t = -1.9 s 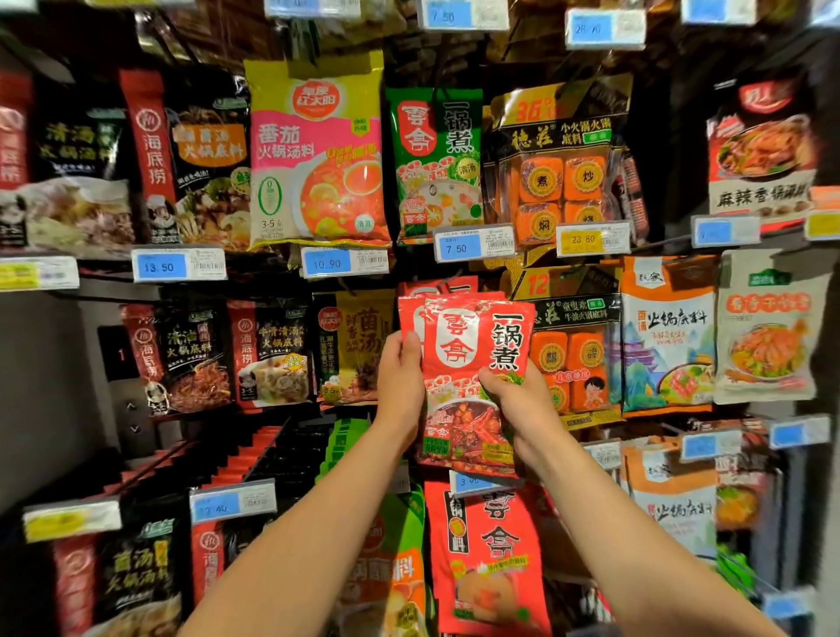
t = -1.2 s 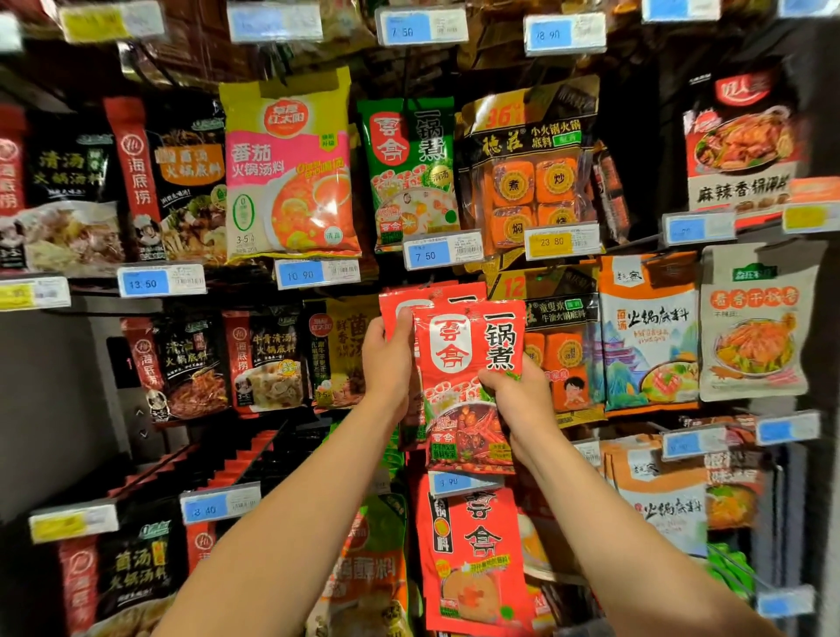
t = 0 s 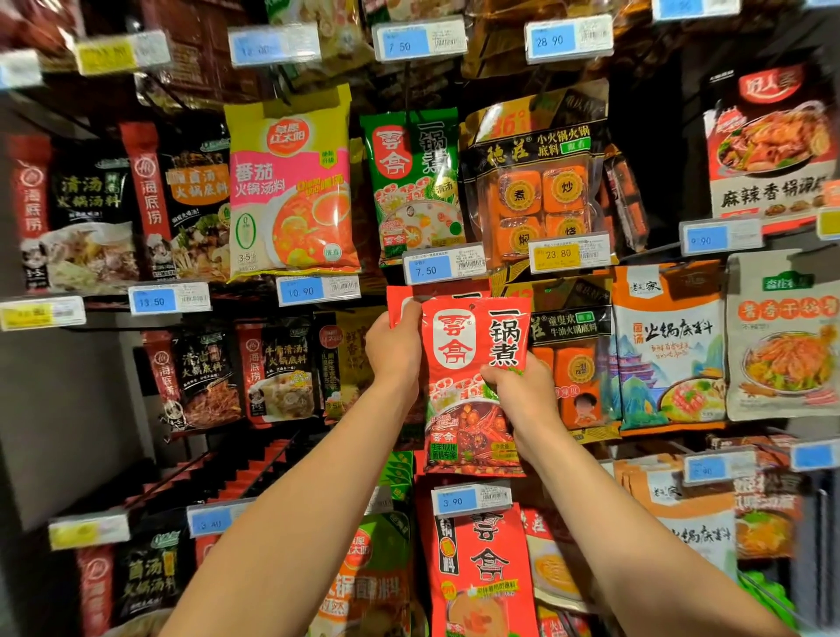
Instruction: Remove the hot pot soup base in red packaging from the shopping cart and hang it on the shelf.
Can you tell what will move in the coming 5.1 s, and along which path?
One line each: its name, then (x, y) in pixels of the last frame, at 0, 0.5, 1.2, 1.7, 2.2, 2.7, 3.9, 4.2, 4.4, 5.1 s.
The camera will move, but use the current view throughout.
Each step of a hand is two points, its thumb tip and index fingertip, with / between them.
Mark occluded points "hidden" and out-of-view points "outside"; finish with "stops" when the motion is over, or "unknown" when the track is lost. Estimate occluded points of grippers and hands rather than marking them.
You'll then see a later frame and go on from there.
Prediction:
red hot pot soup base packets: (470, 381) (467, 383) (469, 375) (480, 373) (475, 377) (457, 373) (442, 378) (439, 366) stops
left hand: (414, 302)/(425, 317) (411, 303)/(420, 315) (415, 302)/(423, 316) (426, 300)/(428, 310) (420, 305)/(426, 320) (411, 350)/(414, 360) (424, 315)/(423, 326) (416, 301)/(421, 310) (418, 303)/(425, 309) (415, 310)/(420, 323)
right hand: (480, 369)/(482, 353) (475, 371)/(477, 356) (479, 364)/(474, 346) (489, 363)/(491, 348) (481, 362)/(483, 348) (476, 360)/(479, 353) (476, 359)/(475, 350) (467, 343)/(468, 332) (469, 344)/(463, 336) (463, 343)/(459, 341)

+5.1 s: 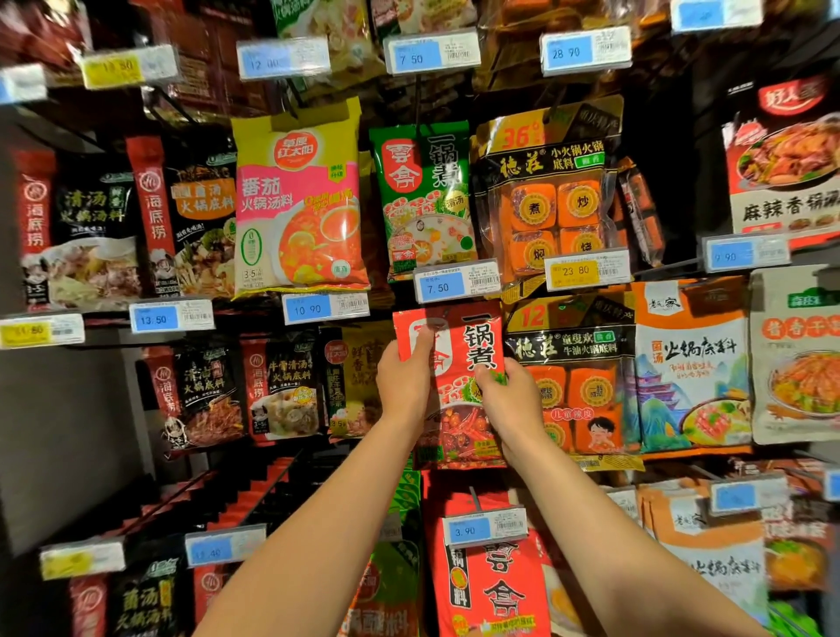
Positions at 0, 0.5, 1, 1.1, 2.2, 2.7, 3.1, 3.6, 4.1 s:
red hot pot soup base packets: (453, 384) (450, 378) (441, 366) (440, 365) (432, 372) hidden hidden hidden hidden
left hand: (425, 328)/(430, 341) (432, 387)/(412, 390) (427, 375)/(410, 392) (426, 375)/(410, 396) (617, 565)/(631, 567) outside unknown
right hand: (475, 362)/(470, 360) (490, 393)/(498, 375) (463, 390)/(478, 380) (461, 391)/(475, 379) (700, 582)/(681, 563) outside unknown

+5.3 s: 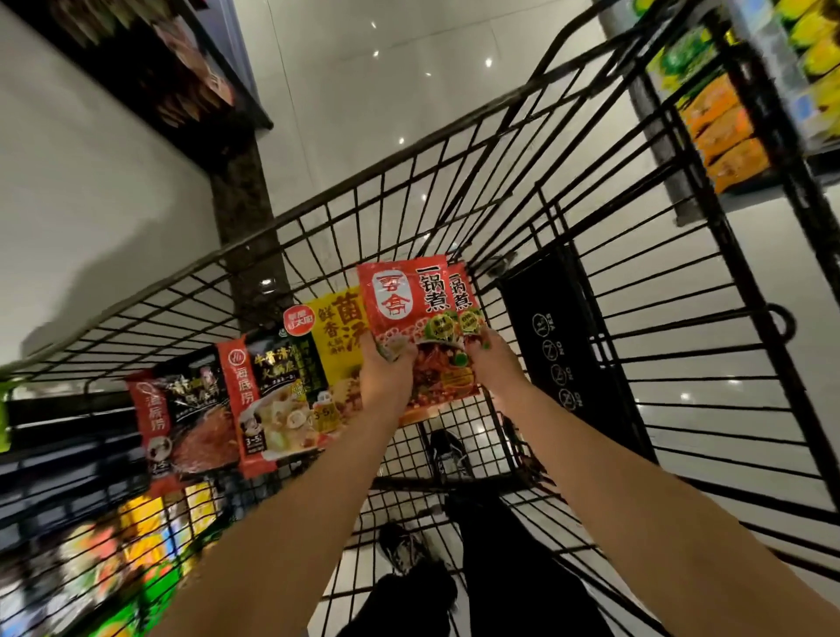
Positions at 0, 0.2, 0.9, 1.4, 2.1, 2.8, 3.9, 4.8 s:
red hot pot soup base packets: (423, 334) (428, 334) (430, 340) (411, 358) (422, 337) (430, 336) (385, 349) outside
left hand: (411, 340)/(380, 328) (416, 341)/(389, 325) (412, 347)/(385, 334) (356, 399)/(342, 379) (417, 342)/(389, 330) (413, 341)/(387, 321) (342, 382)/(311, 367) outside
right hand: (472, 337)/(463, 329) (467, 338)/(453, 328) (471, 354)/(466, 342) (497, 366)/(490, 362) (494, 347)/(483, 340) (472, 344)/(473, 342) (454, 359)/(457, 331) outside

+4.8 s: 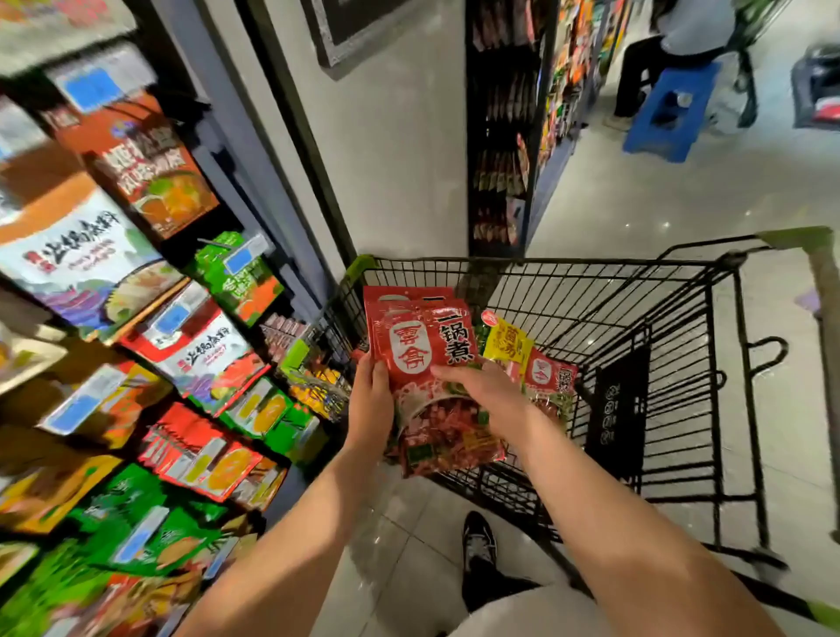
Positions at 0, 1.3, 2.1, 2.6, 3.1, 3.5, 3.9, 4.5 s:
red hot pot soup base packets: (430, 380) outside outside outside outside outside outside outside
left hand: (382, 360)/(381, 349) outside unknown
right hand: (427, 365)/(445, 359) outside unknown

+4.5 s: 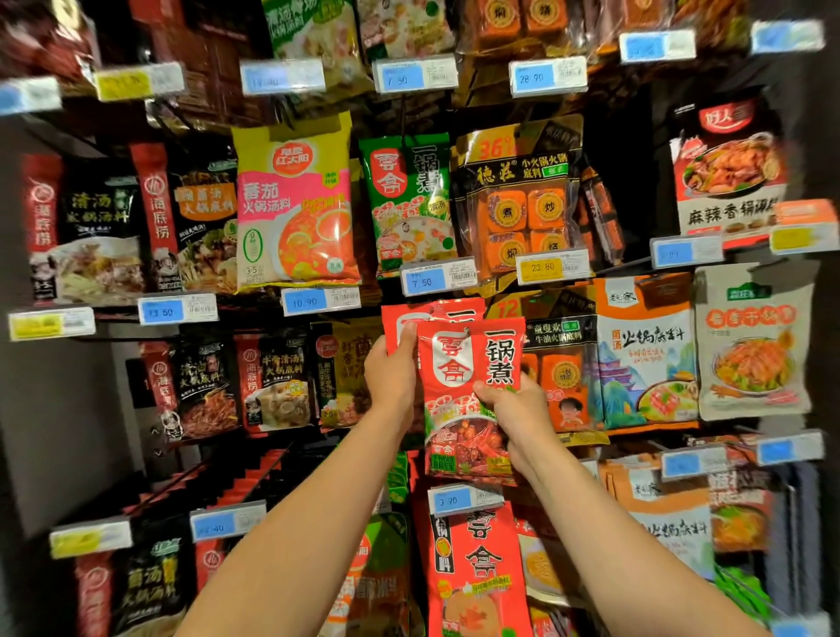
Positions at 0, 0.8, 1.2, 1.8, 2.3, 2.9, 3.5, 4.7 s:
red hot pot soup base packets: (463, 394) (464, 387) (460, 381) (445, 382) (434, 377) (441, 372) (439, 367) (430, 361)
left hand: (410, 326)/(417, 334) (408, 321)/(418, 339) (411, 349)/(414, 365) (393, 350)/(392, 351) (400, 330)/(405, 340) (407, 318)/(417, 332) (410, 349)/(413, 376) (411, 385)/(399, 381)
right hand: (473, 388)/(477, 374) (468, 380)/(471, 366) (469, 365)/(478, 358) (454, 372)/(458, 367) (461, 361)/(458, 359) (470, 350)/(482, 343) (471, 369)/(467, 361) (455, 385)/(462, 368)

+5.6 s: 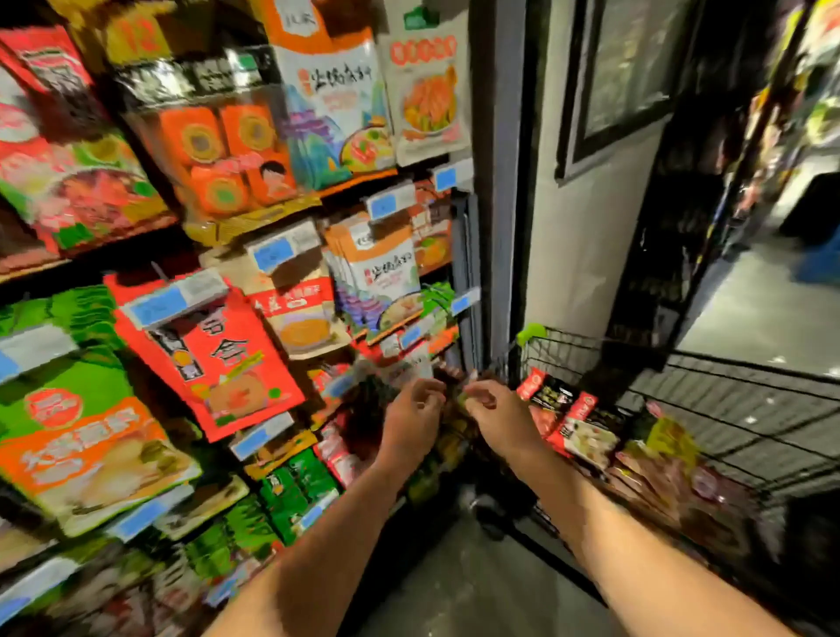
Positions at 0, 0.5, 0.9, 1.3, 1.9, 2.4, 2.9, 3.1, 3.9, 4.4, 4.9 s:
red hot pot soup base packets: (715, 506) (715, 506) (715, 506) (715, 506) (725, 518) (733, 495) (715, 491) (712, 497) (710, 500) (727, 459) (687, 433)
left hand: (436, 401)/(445, 398) (683, 458)/(687, 463) (743, 490)/(746, 494) (735, 511)/(737, 516) (714, 508)/(708, 499) (747, 482)/(711, 480) (710, 472)/(695, 468) (708, 473)/(693, 469) (704, 475)/(692, 469) (691, 440)/(680, 431) (664, 402)/(653, 399)
right hand: (470, 401)/(466, 394) (734, 509)/(724, 502) (774, 508)/(767, 503) (738, 517)/(729, 511) (734, 528)/(734, 537) (766, 522)/(768, 512) (748, 514)/(737, 513) (737, 513)/(729, 513) (734, 530)/(741, 530) (781, 495)/(780, 484) (716, 423)/(720, 427)

